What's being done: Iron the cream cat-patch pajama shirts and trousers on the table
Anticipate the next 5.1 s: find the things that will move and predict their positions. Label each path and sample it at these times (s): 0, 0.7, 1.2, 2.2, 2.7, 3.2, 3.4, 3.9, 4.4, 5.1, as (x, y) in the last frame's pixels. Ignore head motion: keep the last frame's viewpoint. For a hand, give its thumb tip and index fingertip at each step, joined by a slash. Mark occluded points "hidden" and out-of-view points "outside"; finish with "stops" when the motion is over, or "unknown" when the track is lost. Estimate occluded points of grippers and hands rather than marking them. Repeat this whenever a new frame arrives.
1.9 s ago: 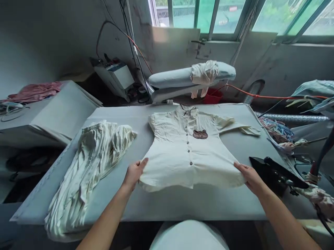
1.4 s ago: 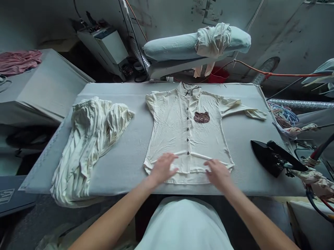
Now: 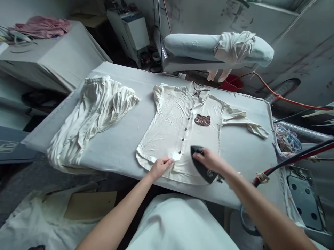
cream cat-patch pajama shirt: (184, 133) (185, 131) (180, 130) (179, 129) (181, 140) (168, 176) (168, 176) (173, 169) (170, 165) (167, 170)
black steam iron: (204, 164) (181, 175) (138, 156) (184, 171) (258, 157) stops
left hand: (173, 159)/(175, 163) (135, 153)/(134, 148) (135, 131)/(135, 133) (152, 126)/(148, 128) (138, 134)/(139, 141) (137, 180)/(140, 172) (159, 139)/(161, 132) (190, 127)/(191, 125) (173, 131)/(170, 134) (168, 137)/(167, 137)
right hand: (194, 153)/(199, 157) (168, 170)/(175, 172) (121, 157)/(127, 156) (175, 168)/(178, 169) (215, 160)/(218, 157) (194, 185)/(193, 175) (185, 149)/(184, 141) (215, 154)/(217, 159) (186, 133)/(186, 137) (189, 141)/(187, 138)

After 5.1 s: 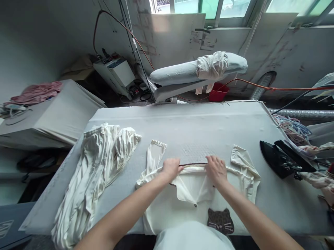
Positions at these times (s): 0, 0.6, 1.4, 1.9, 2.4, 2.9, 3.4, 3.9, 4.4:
cream cat-patch pajama shirt: (194, 208) (192, 202) (203, 210) (199, 208) (195, 207) (193, 208) (192, 209) (192, 209) (183, 210)
black steam iron: (282, 160) (282, 160) (279, 158) (235, 184) (228, 180) (211, 185) (199, 162) (190, 177) (167, 171)
left hand: (182, 168)/(181, 168) (180, 157)/(177, 164) (201, 178)/(200, 181) (201, 164)/(199, 168) (206, 157)/(205, 154) (204, 155)/(204, 153) (180, 158)/(183, 156) (168, 165)/(166, 165) (146, 174)/(141, 178)
right hand: (206, 166)/(202, 162) (194, 160)/(195, 161) (273, 152)/(277, 145) (229, 189)/(233, 190) (222, 170)/(227, 177) (203, 174)/(208, 178) (186, 168)/(193, 167) (178, 170)/(184, 176) (153, 178)/(161, 178)

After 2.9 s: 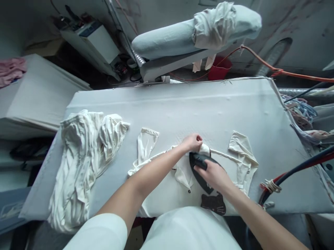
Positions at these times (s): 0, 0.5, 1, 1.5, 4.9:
cream cat-patch pajama shirt: (185, 194) (185, 194) (185, 194) (176, 195) hidden
black steam iron: (205, 172) (191, 150) (177, 165) (153, 161) hidden
left hand: (198, 143)/(199, 141) (172, 147)/(176, 145) (159, 155)/(157, 155) (136, 164)/(131, 169) (90, 158)/(80, 151)
right hand: (196, 164)/(202, 168) (178, 159)/(186, 158) (169, 162)/(175, 167) (141, 171)/(150, 169) unknown

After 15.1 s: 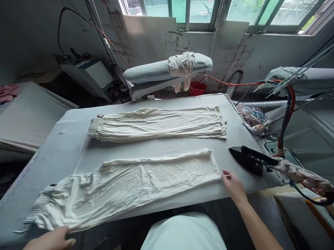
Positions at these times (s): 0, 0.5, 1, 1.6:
black steam iron: (249, 160) (222, 171) (167, 172) (75, 198)
cream pajama trousers: (130, 187) (154, 184) (135, 187) (115, 206)
right hand: (226, 170)/(227, 167) (217, 169)/(218, 164) (163, 174)/(171, 171) (57, 210)/(79, 200)

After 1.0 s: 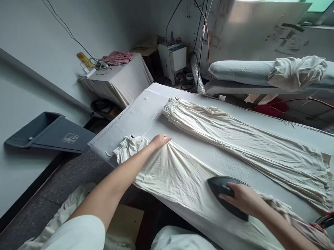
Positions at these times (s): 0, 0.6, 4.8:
black steam iron: (229, 195) (146, 158) outside
cream pajama trousers: (183, 179) (166, 186) hidden
left hand: (173, 139)/(168, 143) (115, 153)/(118, 155) (207, 180)/(205, 180)
right hand: (222, 193)/(229, 195) (134, 159)/(146, 159) (303, 231)/(299, 229)

